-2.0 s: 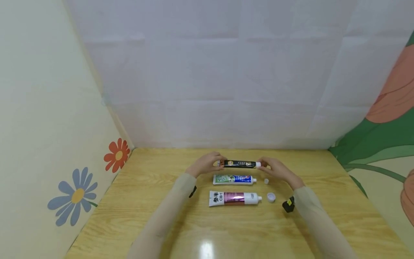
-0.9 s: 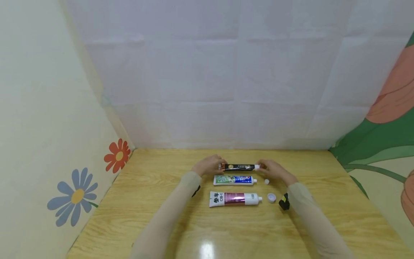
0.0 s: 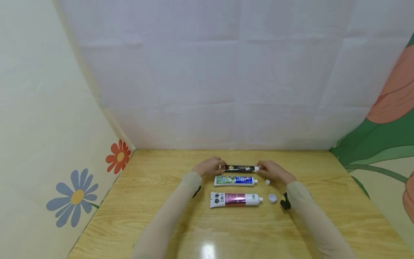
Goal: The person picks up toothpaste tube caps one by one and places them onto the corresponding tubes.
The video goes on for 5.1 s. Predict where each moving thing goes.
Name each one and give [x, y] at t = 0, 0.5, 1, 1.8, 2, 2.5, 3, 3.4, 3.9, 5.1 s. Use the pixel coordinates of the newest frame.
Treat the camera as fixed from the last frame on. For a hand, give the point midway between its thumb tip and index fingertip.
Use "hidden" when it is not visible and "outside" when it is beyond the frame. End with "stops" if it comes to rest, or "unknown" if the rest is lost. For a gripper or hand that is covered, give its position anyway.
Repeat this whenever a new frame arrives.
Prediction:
left hand: [218, 170] [218, 170] [218, 169] [221, 173] [221, 175] [220, 180] [222, 181] stops
right hand: [249, 170] [250, 168] [251, 169] [254, 172] [254, 173] [257, 178] stops

